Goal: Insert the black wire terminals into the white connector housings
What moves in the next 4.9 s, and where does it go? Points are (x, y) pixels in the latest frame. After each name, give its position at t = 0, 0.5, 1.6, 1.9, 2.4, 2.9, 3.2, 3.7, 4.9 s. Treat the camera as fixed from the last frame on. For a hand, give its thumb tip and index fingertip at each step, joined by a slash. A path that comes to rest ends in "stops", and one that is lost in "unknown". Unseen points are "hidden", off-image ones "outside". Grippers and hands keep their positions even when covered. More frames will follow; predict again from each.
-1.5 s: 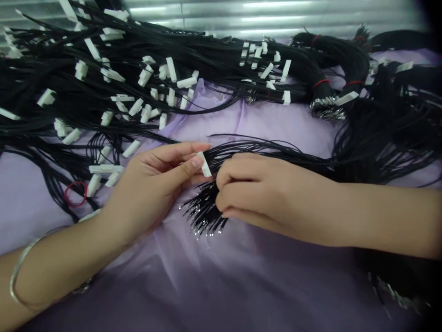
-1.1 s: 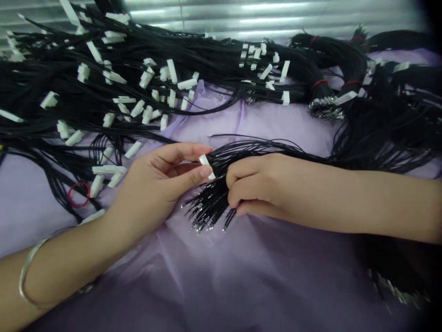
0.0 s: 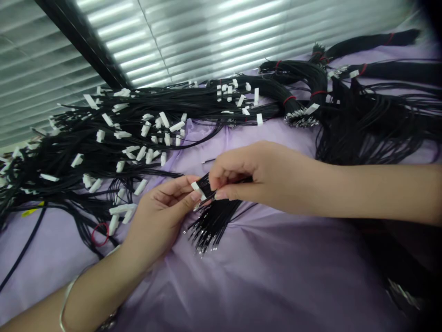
black wire with metal terminal: (214, 196) (215, 206) (217, 186) (217, 187) (211, 192) hidden hidden hidden hidden
black wire with metal terminal: hidden hidden hidden hidden hidden hidden (224, 230) (227, 229) (217, 186)
right hand: (220, 191)/(217, 196) (227, 200)/(228, 211) (223, 184)/(225, 190) (222, 188)/(224, 192) (218, 194)/(222, 197) (228, 224)/(234, 234) (232, 215)/(233, 223) (238, 219)/(238, 223) (225, 185)/(230, 192)

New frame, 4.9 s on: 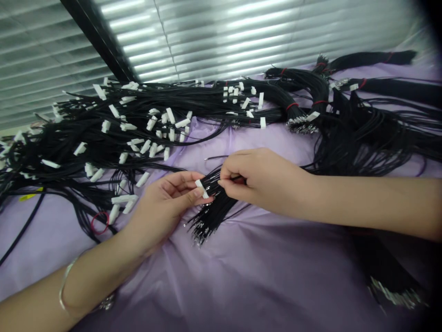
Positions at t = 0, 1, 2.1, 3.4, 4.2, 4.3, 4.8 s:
white connector housing with black wires: (202, 189) (204, 190) (200, 185) (201, 188) (200, 188) (203, 187) (191, 182)
black wire with metal terminal: hidden hidden (218, 185) (215, 185) (210, 189) (212, 191) hidden
left hand: (210, 190)/(207, 179) (210, 191)/(208, 179) (207, 186)/(202, 174) (211, 188)/(206, 177) (209, 188)/(205, 178) (209, 188)/(205, 177) (199, 179)/(199, 170)
right hand: (226, 182)/(230, 189) (219, 187)/(224, 196) (222, 186)/(224, 187) (222, 184)/(225, 191) (215, 188)/(217, 197) (214, 188)/(216, 194) (226, 167)/(217, 159)

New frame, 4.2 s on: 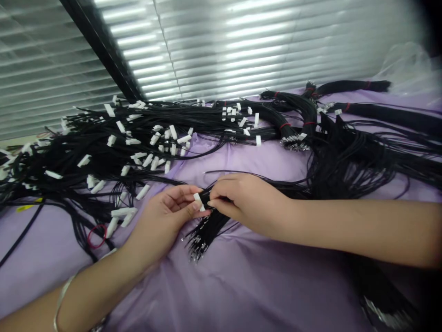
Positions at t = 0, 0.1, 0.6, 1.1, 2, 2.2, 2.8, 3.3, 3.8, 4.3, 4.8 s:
white connector housing with black wires: (200, 202) (202, 201) (191, 196) (222, 188) (213, 153) hidden hidden hidden hidden hidden hidden
left hand: (207, 202)/(205, 192) (207, 202)/(204, 191) (199, 194)/(199, 185) (219, 194)/(247, 178) (256, 227)/(245, 185) (256, 226)/(246, 186) (254, 219)/(244, 185) (295, 165)/(311, 157) (251, 189)/(258, 188) (221, 217)/(234, 205) (308, 212)/(296, 167)
right hand: (213, 202)/(216, 210) (212, 202)/(214, 208) (225, 183)/(216, 174) (277, 163)/(270, 165) outside/(416, 118) unknown

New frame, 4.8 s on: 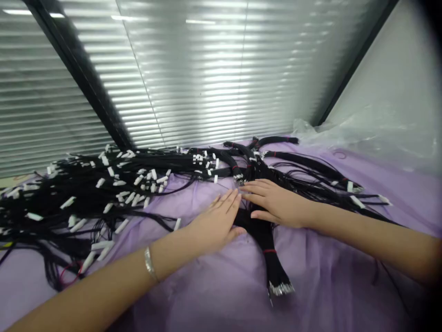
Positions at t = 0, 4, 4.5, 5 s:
left hand: (245, 230)/(239, 198) outside unknown

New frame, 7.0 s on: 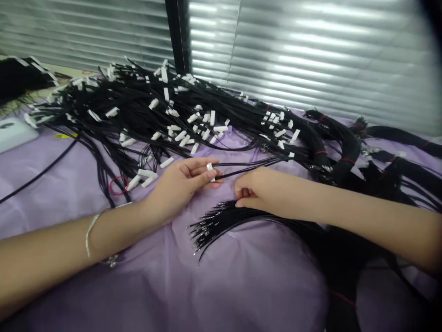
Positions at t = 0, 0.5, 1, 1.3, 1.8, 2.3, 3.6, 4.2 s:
white connector housing with black wires: (211, 172) (215, 178) (217, 182) (216, 181) (218, 185) (219, 187) (220, 181) (218, 181)
black wire with metal terminal: (235, 204) (231, 187) (231, 178) (231, 178) (229, 180) (226, 184) hidden hidden
black wire with metal terminal: hidden hidden hidden hidden hidden hidden (240, 209) (236, 195)
left hand: (220, 172)/(220, 163) (221, 176)/(226, 168) (223, 182)/(229, 178) (223, 182)/(231, 179) (227, 186)/(233, 181) (226, 188)/(232, 180) (226, 182)/(227, 179) (225, 180)/(227, 177)
right hand: (239, 202)/(245, 205) (240, 188)/(233, 195) (237, 178)/(246, 191) (238, 179)/(242, 189) (236, 181)/(239, 193) (230, 184)/(232, 195) (243, 204)/(247, 210) (244, 197)/(241, 205)

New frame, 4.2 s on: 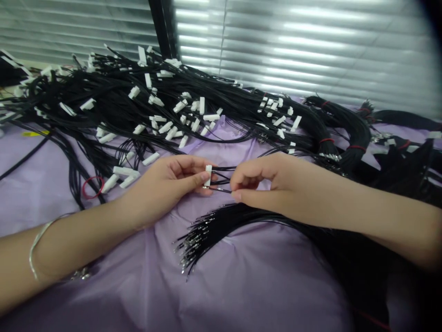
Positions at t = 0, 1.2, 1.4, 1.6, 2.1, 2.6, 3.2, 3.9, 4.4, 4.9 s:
white connector housing with black wires: (208, 176) (206, 177) (206, 177) (206, 177) (206, 177) (207, 178) (210, 180) (209, 185) (211, 185) (211, 181)
black wire with metal terminal: (229, 192) (231, 176) (230, 176) (231, 177) (230, 178) (229, 176) (226, 180) hidden hidden hidden
left hand: (216, 175)/(218, 172) (214, 175)/(217, 173) (214, 176)/(217, 172) (214, 175)/(217, 172) (215, 176)/(217, 171) (213, 177)/(219, 174) (216, 181)/(224, 175) stops
right hand: (239, 195)/(235, 205) (240, 176)/(247, 188) (239, 177)/(244, 190) (240, 181)/(245, 191) (240, 181)/(245, 191) (239, 178)/(241, 189) (235, 184)/(237, 193) (228, 184)/(235, 194) (229, 184)/(230, 191) (228, 181)/(235, 193)

